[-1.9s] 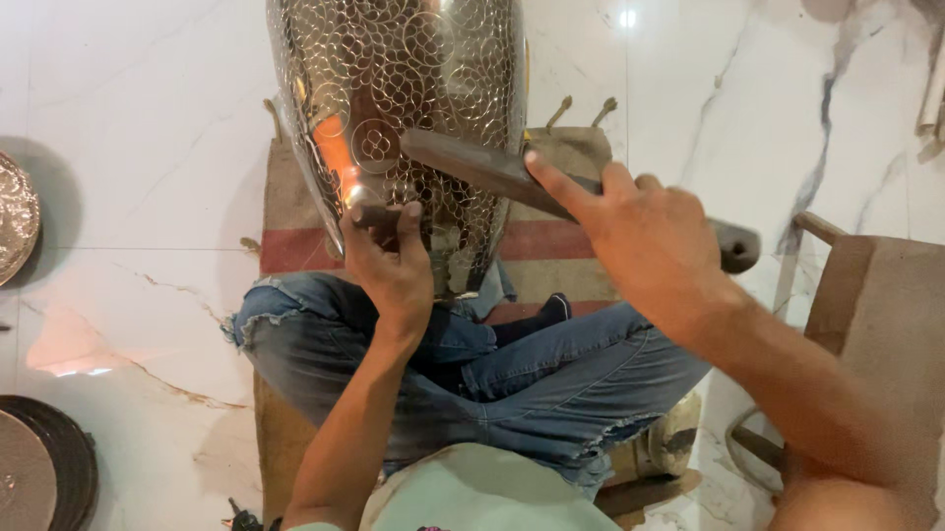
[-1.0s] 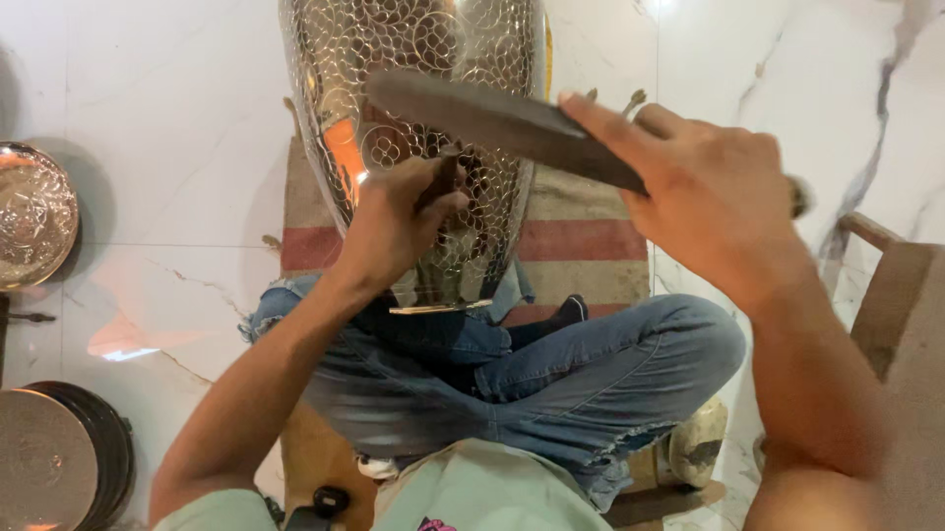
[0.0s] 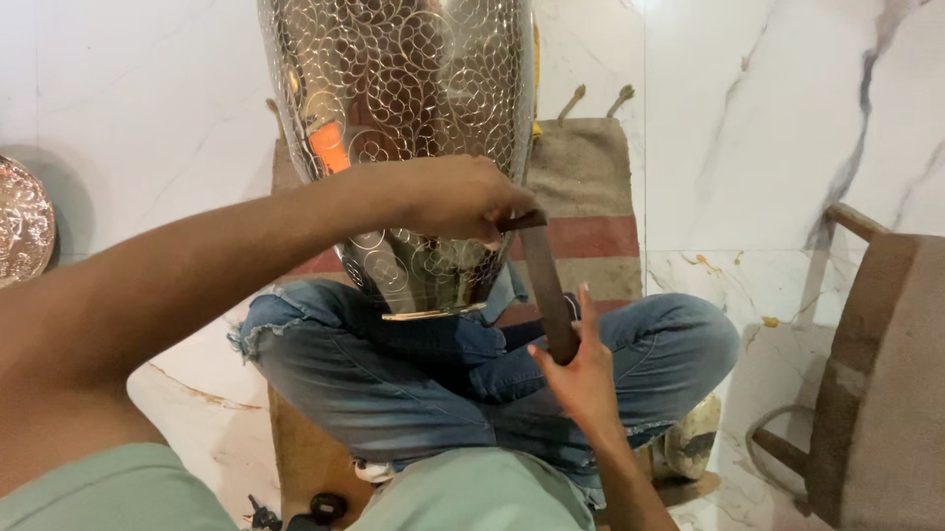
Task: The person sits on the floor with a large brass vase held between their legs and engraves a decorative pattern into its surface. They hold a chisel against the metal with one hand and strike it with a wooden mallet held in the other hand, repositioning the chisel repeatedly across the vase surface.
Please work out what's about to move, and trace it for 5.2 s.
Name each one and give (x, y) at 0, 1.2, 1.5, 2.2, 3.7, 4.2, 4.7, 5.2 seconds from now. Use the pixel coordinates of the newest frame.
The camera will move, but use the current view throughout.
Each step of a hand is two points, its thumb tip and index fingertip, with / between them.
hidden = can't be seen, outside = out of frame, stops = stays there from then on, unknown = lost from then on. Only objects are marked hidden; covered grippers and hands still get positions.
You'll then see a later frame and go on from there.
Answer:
dark wooden mallet stick: (551, 295) (576, 202) (584, 87) (638, 164) (619, 201) (614, 188) (602, 119) (628, 209)
small metal chisel: (514, 223) (406, 210) (402, 214) (503, 199) (505, 198) (433, 212) (483, 188) (510, 199)
left hand: (499, 245)/(533, 219) (443, 207)/(413, 182) (440, 208)/(410, 194) (496, 226)/(512, 193) (499, 221)/(518, 192) (461, 210)/(435, 192) (490, 211)/(494, 179) (504, 226)/(524, 183)
right hand: (538, 344)/(580, 300) (611, 246)/(589, 164) (564, 169)/(577, 39) (611, 249)/(638, 177) (593, 280)/(629, 210) (615, 214)/(592, 140) (620, 198)/(609, 108) (604, 276)/(675, 216)

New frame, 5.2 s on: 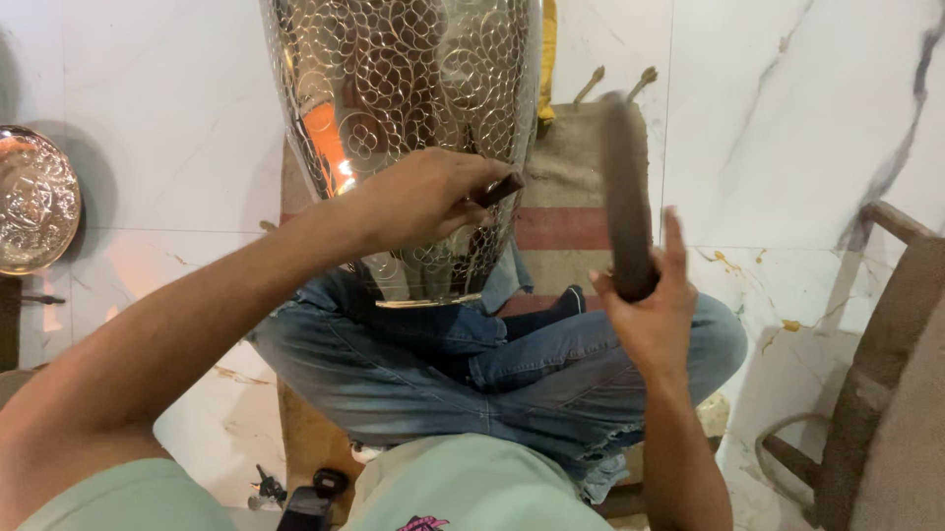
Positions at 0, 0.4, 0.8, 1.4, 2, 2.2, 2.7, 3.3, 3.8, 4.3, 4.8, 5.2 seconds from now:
dark wooden mallet stick: (626, 204) (570, 256) (549, 203) (609, 129) (665, 230) (637, 281) (558, 261) (605, 271) (555, 211) (647, 214) (540, 104) (529, 59)
small metal chisel: (496, 190) (513, 219) (396, 166) (426, 160) (503, 198) (502, 225) (503, 222) (505, 220) (502, 176) (502, 186) (405, 172) (414, 182)
left hand: (489, 218)/(512, 174) (508, 218)/(541, 190) (433, 179)/(401, 141) (450, 175)/(437, 145) (487, 218)/(506, 198) (477, 242)/(505, 225) (482, 238)/(506, 222) (480, 233)/(510, 220) (491, 199)/(518, 163) (489, 209)/(514, 183) (443, 180)/(423, 157) (445, 182)/(421, 162)
right hand: (597, 274)/(676, 212) (553, 301)/(599, 262) (568, 264)/(578, 183) (601, 150)/(526, 52) (561, 269)/(611, 235) (542, 283)/(578, 269) (526, 286)/(566, 264) (534, 282)/(589, 255) (554, 268)/(598, 198) (576, 259)/(620, 208) (607, 163)/(551, 81) (568, 137)/(544, 16)

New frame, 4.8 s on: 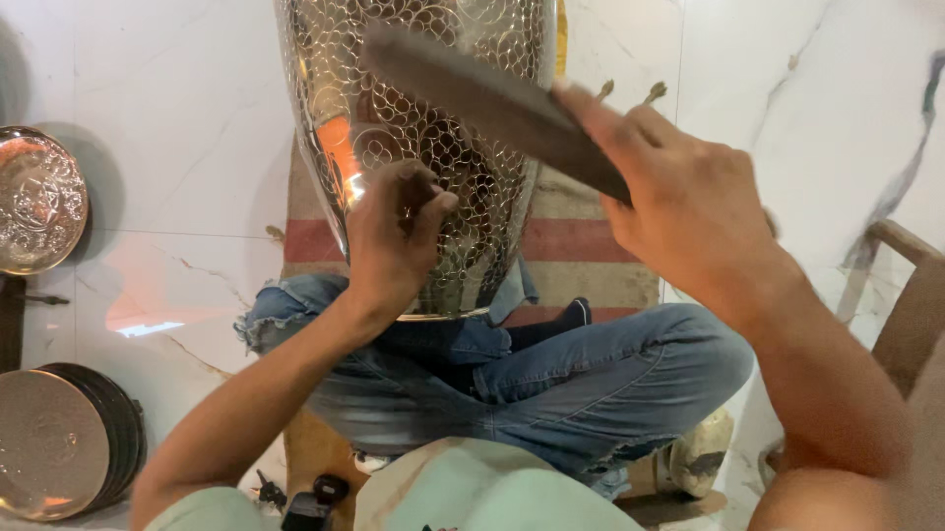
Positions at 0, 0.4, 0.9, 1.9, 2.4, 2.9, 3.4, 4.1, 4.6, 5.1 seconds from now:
dark wooden mallet stick: (554, 130) (548, 92) (604, 186) (506, 284) (541, 294) (408, 389) (408, 292) (561, 310) (577, 335) (569, 278)
small metal chisel: (416, 192) (425, 201) (512, 196) (207, 226) (372, 296) (379, 325) (395, 290) (401, 256) (479, 288) (446, 276)
left hand: (454, 200)/(435, 177) (456, 201)/(432, 182) (510, 214)/(521, 184) (226, 219)/(204, 204) (403, 286)/(374, 278) (386, 291)/(360, 284) (415, 288)/(395, 277) (432, 276)/(419, 247) (458, 310)/(492, 281) (441, 298)/(457, 266)
right hand: (619, 188)/(567, 109) (583, 167)/(565, 54) (607, 252)/(659, 180) (528, 339)/(521, 286) (573, 326)/(529, 265) (400, 364)/(248, 380) (504, 325)/(384, 282) (591, 344)/(570, 283) (540, 370)/(597, 332) (550, 347)/(606, 300)

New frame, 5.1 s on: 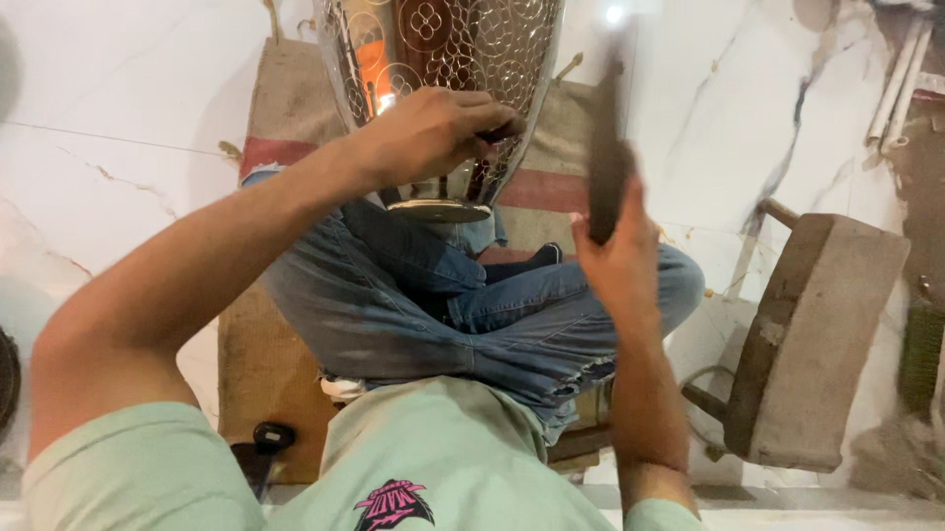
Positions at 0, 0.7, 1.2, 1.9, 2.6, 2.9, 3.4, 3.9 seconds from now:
dark wooden mallet stick: (610, 140) (505, 131) (577, 152) (465, 103) (679, 113) (561, 194) (575, 186) (572, 59)
small metal chisel: (499, 133) (410, 158) (387, 161) (402, 148) (499, 129) (512, 134) (503, 128) (433, 107)
left hand: (490, 157)/(512, 122) (434, 146)/(420, 130) (420, 147)/(392, 135) (427, 132)/(407, 110) (492, 149)/(511, 111) (493, 155)/(530, 120) (487, 151)/(524, 117) (452, 128)/(439, 90)
right hand: (581, 211)/(642, 158) (504, 175)/(420, 84) (557, 162)/(481, 95) (506, 134)/(391, 59) (606, 186)/(697, 138) (547, 259)/(582, 195) (566, 222)/(629, 189) (578, 117)/(550, 23)

